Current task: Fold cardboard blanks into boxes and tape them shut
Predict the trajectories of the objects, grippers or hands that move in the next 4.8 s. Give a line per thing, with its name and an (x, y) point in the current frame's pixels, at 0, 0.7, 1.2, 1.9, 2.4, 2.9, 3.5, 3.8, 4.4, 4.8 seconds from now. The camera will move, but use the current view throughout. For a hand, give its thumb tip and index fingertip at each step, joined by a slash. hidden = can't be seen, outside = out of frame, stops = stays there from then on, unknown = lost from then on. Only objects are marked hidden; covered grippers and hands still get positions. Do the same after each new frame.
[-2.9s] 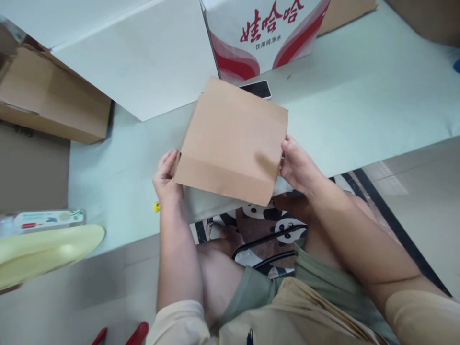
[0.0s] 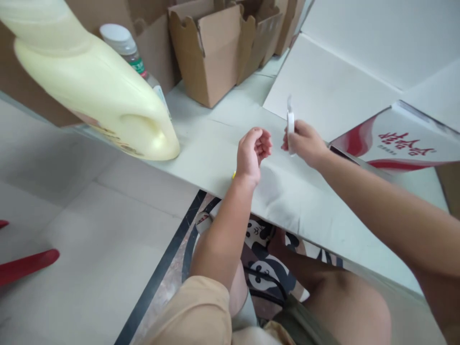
small brown cardboard box: (207, 54) (210, 63) (293, 124) (318, 201) (304, 200) (302, 207) (300, 201) (315, 193) (313, 193) (311, 191)
white utility knife: (290, 127) (215, 34) (377, 130) (422, 228) (441, 241) (446, 254) (454, 258) (432, 243) (410, 223) (412, 223)
left hand: (259, 128)/(268, 137) (234, 124)/(246, 133) (241, 125)/(247, 139) (341, 167)/(329, 167) (339, 185)/(324, 159) (338, 175)/(320, 176) (323, 179)/(314, 173) (326, 182)/(324, 183) (330, 183)/(335, 188) (346, 190)/(329, 189)
right hand: (285, 140)/(285, 134) (225, 57)/(220, 56) (344, 141)/(331, 132) (376, 207)/(374, 202) (397, 214)/(398, 219) (401, 225)/(394, 223) (426, 231)/(419, 223) (422, 220)/(408, 210) (394, 209)/(392, 198) (399, 210)/(389, 200)

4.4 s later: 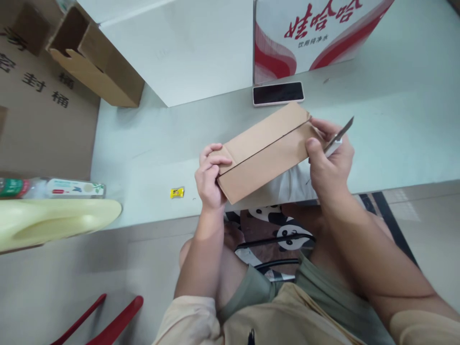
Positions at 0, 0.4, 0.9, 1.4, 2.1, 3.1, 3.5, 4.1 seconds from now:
small brown cardboard box: (266, 153) (264, 153) (265, 151) (265, 151) (238, 139) (247, 119) (255, 130) (249, 129)
white utility knife: (335, 144) (334, 143) (329, 146) (334, 145) (307, 157) (321, 165) (324, 168) (303, 183)
left hand: (217, 165)/(229, 165) (229, 166)/(229, 166) (229, 164)/(227, 166) (227, 164)/(226, 166) (185, 159)/(186, 158) (214, 151)/(228, 150) (237, 162)/(237, 155) (251, 182)/(254, 157)
right hand: (308, 140)/(308, 124) (310, 139)/(304, 130) (311, 141)/(303, 128) (315, 142)/(308, 125) (301, 145)/(283, 135) (302, 164)/(278, 146) (306, 165)/(280, 147) (279, 184)/(262, 166)

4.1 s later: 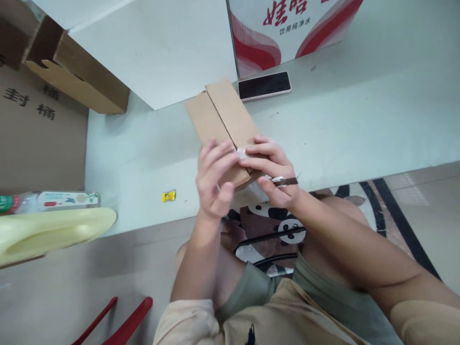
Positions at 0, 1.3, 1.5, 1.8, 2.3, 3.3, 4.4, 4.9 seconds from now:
small brown cardboard box: (223, 129) (220, 140) (217, 139) (218, 138) (219, 138) (222, 135) (210, 137) (212, 128)
white utility knife: (282, 181) (312, 157) (240, 212) (236, 212) (246, 205) hidden (278, 148) (284, 130)
left hand: (230, 184)/(234, 157) (242, 182)/(242, 168) (245, 182)/(241, 169) (246, 183)/(241, 169) (242, 181)/(240, 170) (241, 181)/(236, 172) (214, 182)/(193, 167) (178, 162)/(158, 158)
right hand: (259, 184)/(240, 166) (301, 135)/(302, 136) (255, 183)/(248, 178) (248, 185)/(242, 175) (244, 178)/(243, 175) unknown

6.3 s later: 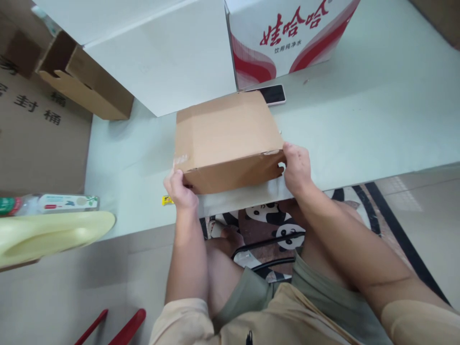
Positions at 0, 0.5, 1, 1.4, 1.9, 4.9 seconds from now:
small brown cardboard box: (229, 142) (233, 151) (212, 149) (204, 157) (220, 158) hidden
small brown cardboard box: (86, 81) (86, 81) (86, 81) (86, 81) (86, 81) (146, 141)
white utility knife: (279, 136) (279, 136) (279, 136) (279, 136) hidden (191, 122)
right hand: (280, 142)/(282, 160) (291, 146)/(300, 166) (285, 142)/(292, 160) (279, 136)/(287, 128) (279, 151)/(285, 159) (193, 131)/(181, 120)

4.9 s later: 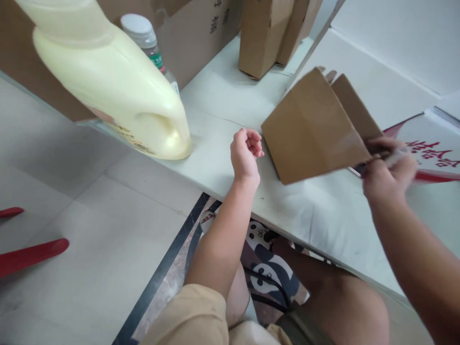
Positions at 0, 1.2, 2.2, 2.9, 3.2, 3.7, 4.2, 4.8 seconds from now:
small brown cardboard box: (320, 129) (344, 191) (337, 196) (334, 156) (348, 150) (358, 174) (351, 177) (346, 178)
white utility knife: (392, 158) (458, 239) (447, 243) (419, 235) (440, 242) outside (456, 252) (459, 241)
left hand: (241, 124)/(257, 139) (353, 159)/(325, 163) (333, 160)/(336, 157) (308, 147)/(300, 148) (317, 153)/(307, 167) (318, 183)/(312, 183) (379, 200)/(374, 185) (375, 204)/(376, 195)
right hand: (370, 160)/(366, 144) (409, 219)/(412, 209) (407, 222)/(397, 211) (391, 223)/(373, 199) (397, 228)/(391, 204) (427, 244)/(431, 222) (406, 237)/(393, 218) (445, 238)/(426, 231)

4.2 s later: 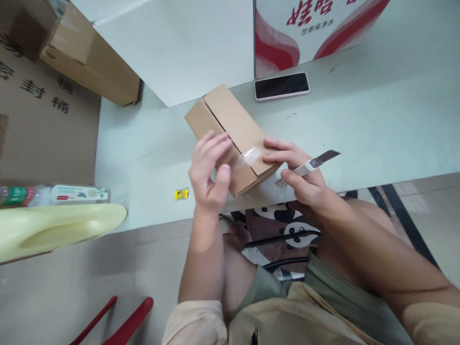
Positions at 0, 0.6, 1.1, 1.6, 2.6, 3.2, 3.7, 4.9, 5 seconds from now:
small brown cardboard box: (234, 137) (236, 138) (236, 138) (236, 137) (237, 137) (236, 138) (235, 137) (220, 141) (220, 130)
white utility knife: (308, 168) (331, 137) (300, 131) (331, 136) (291, 205) (309, 219) (375, 166) (310, 147) (310, 147)
left hand: (225, 165)/(230, 143) (234, 166)/(246, 146) (233, 166)/(245, 146) (234, 166)/(246, 146) (234, 165)/(247, 147) (234, 166)/(245, 146) (232, 168)/(241, 150) (201, 170)/(205, 156) (183, 162)/(195, 153)
right hand: (282, 173)/(263, 161) (331, 138)/(323, 137) (298, 139)/(302, 131) (312, 133)/(313, 123) (267, 184)/(262, 191) (278, 192)/(276, 202) (446, 148)/(360, 161) (269, 177)/(273, 156) (265, 181)/(266, 155)

